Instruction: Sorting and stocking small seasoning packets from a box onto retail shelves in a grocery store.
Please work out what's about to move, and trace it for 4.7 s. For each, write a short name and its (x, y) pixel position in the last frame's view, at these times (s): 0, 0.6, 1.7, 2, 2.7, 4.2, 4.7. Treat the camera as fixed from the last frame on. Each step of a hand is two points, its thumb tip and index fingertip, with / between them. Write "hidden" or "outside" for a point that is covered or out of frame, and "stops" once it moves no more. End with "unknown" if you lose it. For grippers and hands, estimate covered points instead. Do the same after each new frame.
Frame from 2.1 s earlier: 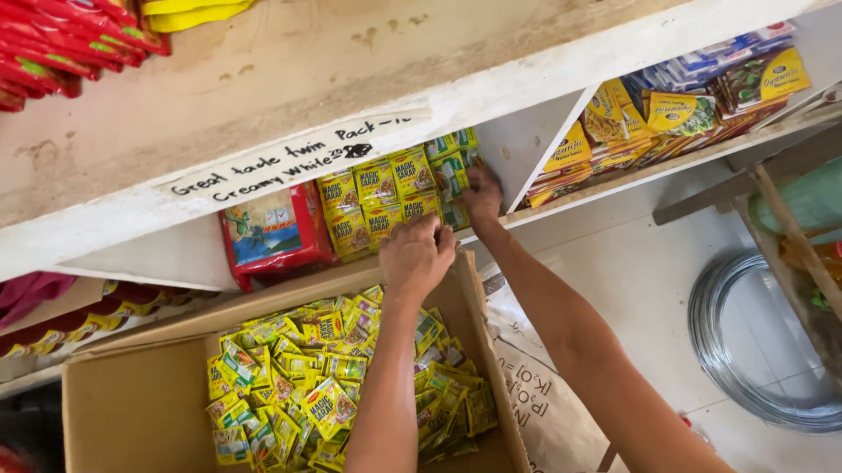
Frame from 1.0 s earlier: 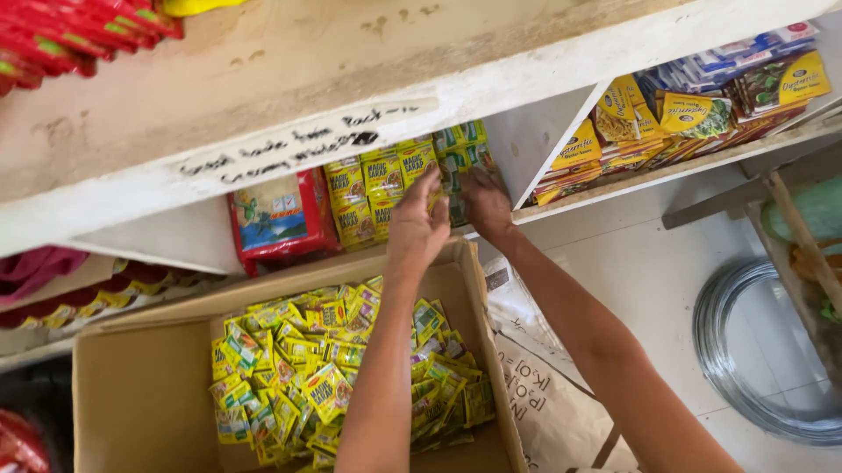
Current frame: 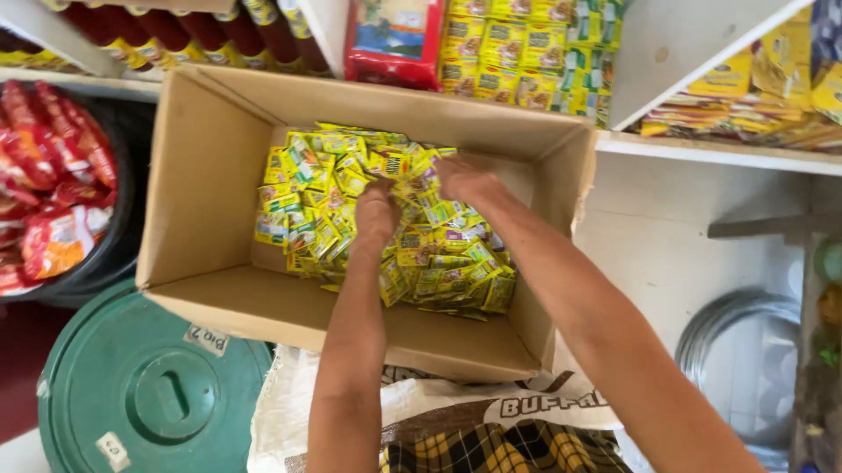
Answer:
yellow-green Knorr seasoning packet: hidden hidden (448, 196) (435, 175) (467, 146) (606, 105) (592, 113)
yellow-green Knorr seasoning packet: hidden hidden hidden (420, 206) (419, 192) (613, 94) (591, 101)
left hand: (391, 198)/(392, 182) (338, 206)/(298, 211) (420, 178)/(421, 163) (422, 183)/(418, 167) (408, 187)/(406, 167) (591, 78)/(592, 39) (577, 97)/(590, 66)
right hand: (448, 194)/(448, 181) (467, 216)/(472, 193) (457, 190)/(445, 175) (439, 185)/(451, 152) (481, 153)/(476, 141) (606, 115)/(608, 116) (596, 106)/(598, 103)

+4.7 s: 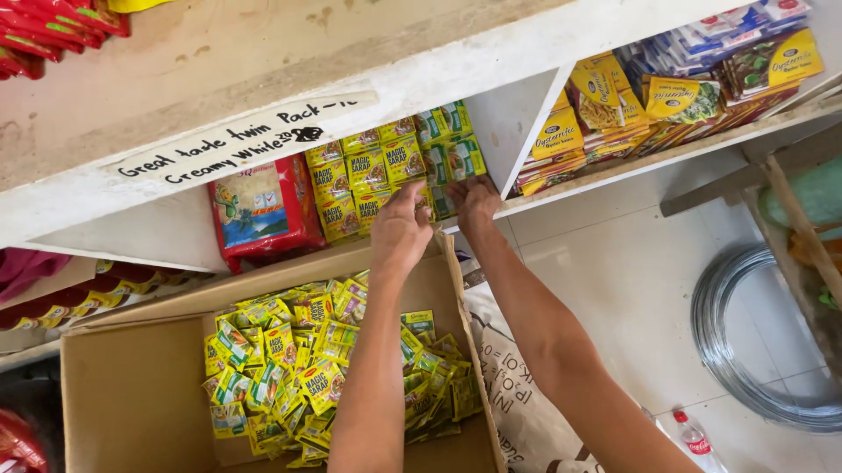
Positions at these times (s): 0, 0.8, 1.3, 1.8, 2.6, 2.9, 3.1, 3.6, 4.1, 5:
yellow-green Knorr seasoning packet: hidden hidden hidden hidden hidden hidden hidden (338, 337) (353, 307) (323, 303)
left hand: (423, 210)/(420, 182) (420, 209)/(418, 181) (397, 216)/(391, 197) (250, 334)/(237, 320) (260, 344)/(245, 350) (292, 359)/(252, 355) (293, 364)/(280, 353) (304, 354)/(304, 338) (300, 336)/(301, 319) (282, 333)/(289, 313)
right hand: (470, 181)/(471, 177) (465, 186)/(464, 183) (446, 201)/(446, 181) (343, 338)/(338, 324) (387, 314)/(405, 306) (387, 341)/(388, 311) (375, 346)/(366, 328) (346, 338)/(345, 316) (350, 307)/(350, 299) (337, 316)/(331, 306)

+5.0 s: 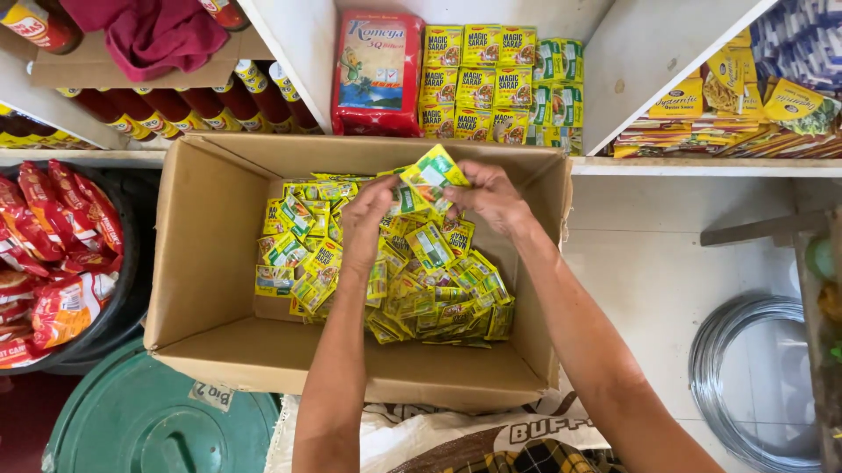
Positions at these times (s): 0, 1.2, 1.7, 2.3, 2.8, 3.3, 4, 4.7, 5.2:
yellow-green Knorr seasoning packet: (434, 176) (490, 136) (585, 81) (554, 111) (570, 107) (564, 111) (563, 111) (593, 89) (593, 89)
yellow-green Knorr seasoning packet: (405, 200) (505, 133) (572, 89) (560, 86) (566, 85) (570, 87) (570, 86) (567, 74) (588, 65)
left hand: (389, 193)/(397, 179) (452, 149)/(452, 142) (512, 112)/(503, 84) (508, 113)/(503, 87) (507, 122)/(506, 91) (513, 126)/(512, 92) (508, 124)/(511, 91) (506, 105)/(505, 82) (514, 102)/(502, 78)
right hand: (444, 192)/(438, 183) (496, 154)/(494, 151) (586, 117)/(583, 114) (553, 137)/(556, 128) (539, 134)/(551, 120) (535, 139)/(543, 121) (528, 139)/(543, 121) (538, 124)/(543, 115) (562, 120)/(570, 95)

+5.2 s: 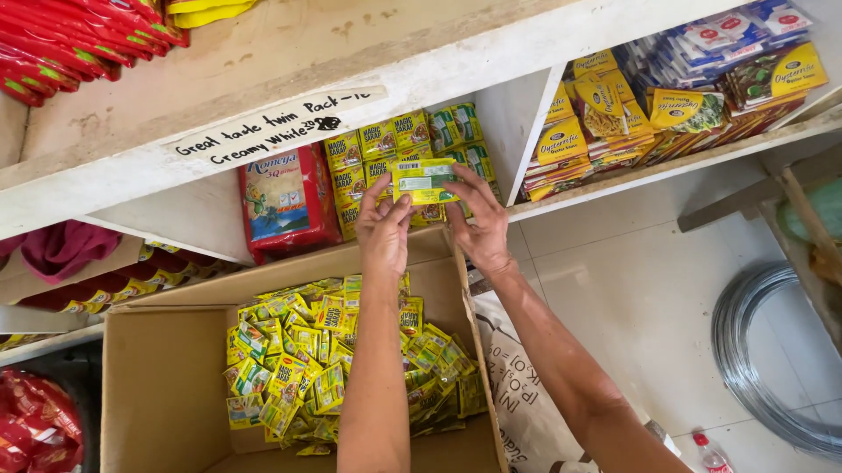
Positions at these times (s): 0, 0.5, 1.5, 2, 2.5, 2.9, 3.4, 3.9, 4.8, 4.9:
yellow-green Knorr seasoning packet: (425, 180) (456, 196) (473, 170) (468, 169) (473, 170) (472, 170) (475, 164) stops
left hand: (407, 197)/(392, 176) (418, 199)/(409, 181) (425, 201)/(417, 180) (422, 201)/(415, 180) (424, 202)/(416, 182) (423, 201)/(415, 181) (422, 197)/(415, 179) (344, 229)/(349, 204) (230, 335)/(227, 329) (227, 346)/(225, 339)
right hand: (452, 203)/(447, 184) (468, 210)/(472, 207) (478, 186)/(476, 181) (469, 189)/(467, 184) (468, 190)/(469, 188) (469, 193)/(469, 189) (458, 194)/(461, 184) (469, 217)/(475, 194) (332, 341)/(318, 335) (355, 346)/(349, 333)

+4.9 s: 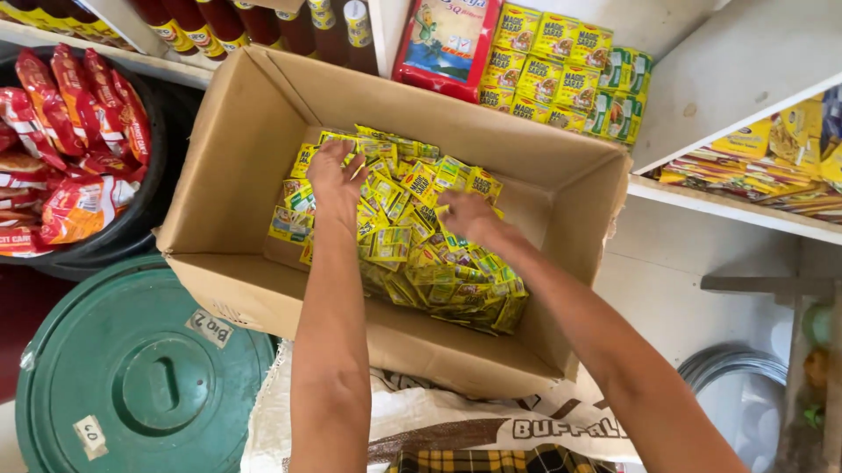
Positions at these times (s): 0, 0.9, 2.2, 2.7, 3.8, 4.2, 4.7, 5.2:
yellow-green Knorr seasoning packet: hidden (451, 188) (485, 145) (466, 158) (466, 152) (597, 104) (720, 112) (643, 96)
yellow-green Knorr seasoning packet: hidden hidden (433, 162) (429, 139) (429, 155) (458, 170) (586, 121) (608, 119)
left hand: (340, 146)/(338, 140) (373, 180)/(351, 161) (417, 178)/(429, 166) (441, 167)/(442, 169) (428, 158)/(428, 161) (448, 183)/(448, 165) (579, 162)/(577, 122) (604, 168)/(602, 116)
right hand: (442, 215)/(439, 202) (464, 197)/(460, 177) (484, 160)/(487, 145) (465, 176)/(463, 164) (465, 176)/(465, 170) (584, 140)/(585, 131) (694, 145)/(696, 139) (636, 123)/(644, 110)

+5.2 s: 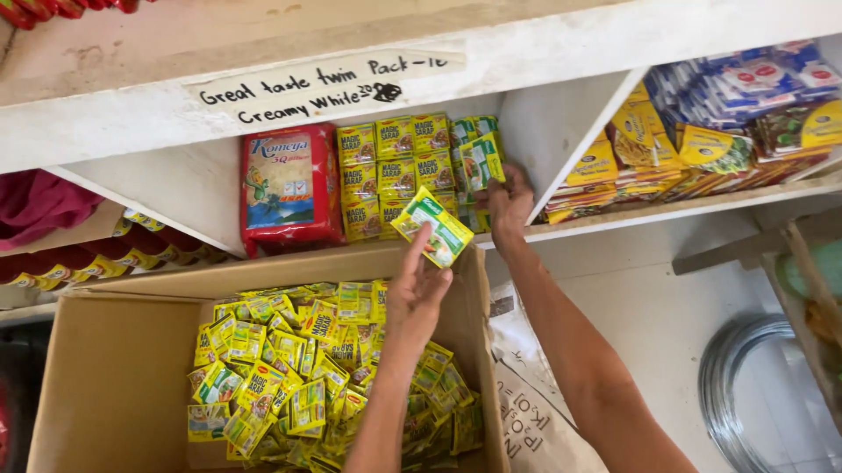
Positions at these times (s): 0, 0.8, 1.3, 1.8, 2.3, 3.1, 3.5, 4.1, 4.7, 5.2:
yellow-green Knorr seasoning packet: (482, 162) (475, 143) stops
yellow-green Knorr seasoning packet: (432, 227) (437, 233) (434, 234) (434, 239) (429, 246) (413, 255) (415, 245) (425, 245) (425, 259) (431, 252)
left hand: (450, 274)/(426, 225) (450, 278)/(431, 232) (448, 277)/(429, 233) (446, 283)/(429, 239) (430, 280)/(424, 247) (410, 277)/(398, 249) (399, 281)/(393, 249) (396, 275)/(384, 243) (391, 275)/(386, 265) (397, 272)/(389, 260)
right hand: (493, 181)/(496, 166) (479, 159)/(485, 143) (483, 164)/(481, 144) (479, 177)/(472, 150) (466, 208)/(460, 201) (448, 269)/(447, 247) (454, 254)/(452, 249) (453, 260)/(454, 253) (457, 258)/(453, 243) (458, 259)/(460, 254)

